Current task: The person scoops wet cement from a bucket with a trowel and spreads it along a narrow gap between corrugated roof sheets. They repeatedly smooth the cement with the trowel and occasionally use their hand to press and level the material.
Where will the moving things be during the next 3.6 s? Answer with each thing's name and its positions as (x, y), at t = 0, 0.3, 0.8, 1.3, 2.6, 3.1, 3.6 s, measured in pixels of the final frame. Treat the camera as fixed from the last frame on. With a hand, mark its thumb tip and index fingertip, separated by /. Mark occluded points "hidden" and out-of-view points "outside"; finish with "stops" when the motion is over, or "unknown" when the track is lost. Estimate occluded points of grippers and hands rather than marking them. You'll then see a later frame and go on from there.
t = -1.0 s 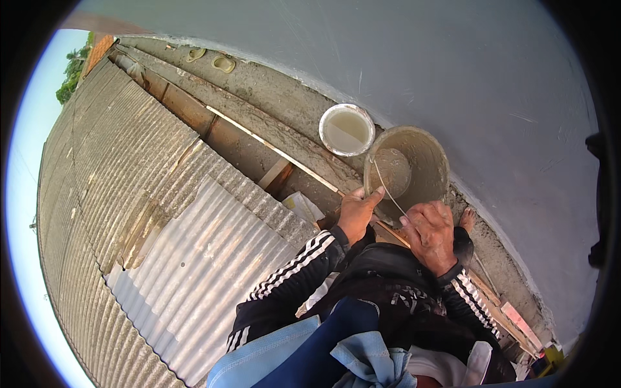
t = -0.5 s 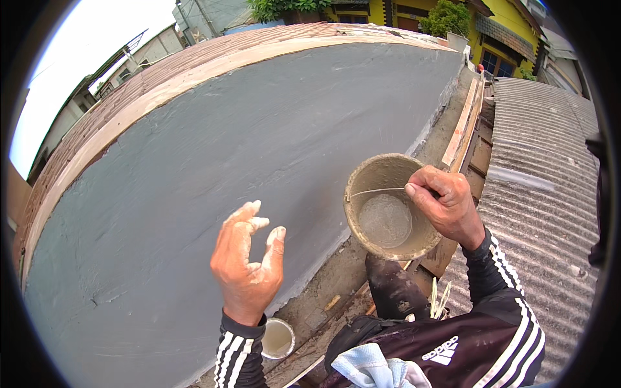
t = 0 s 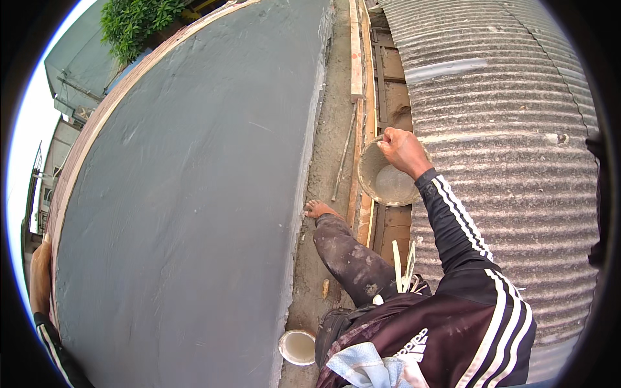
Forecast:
cement-coated bucket with wire handle: (391, 173) (393, 173) (397, 149) (410, 152) (429, 48) (421, 58) (416, 61)
left hand: (69, 237)/(70, 242) (168, 259)/(168, 264) (157, 214)/(162, 230) (123, 119)/(127, 140) (215, 14)/(215, 31) (222, 17)/(220, 29) outside/(260, 5)
right hand: (381, 145)/(389, 147) (395, 150)/(401, 151) (402, 138)/(403, 146) (425, 150)/(424, 154) (456, 39)/(454, 42) (443, 46)/(441, 48) (435, 58)/(431, 59)

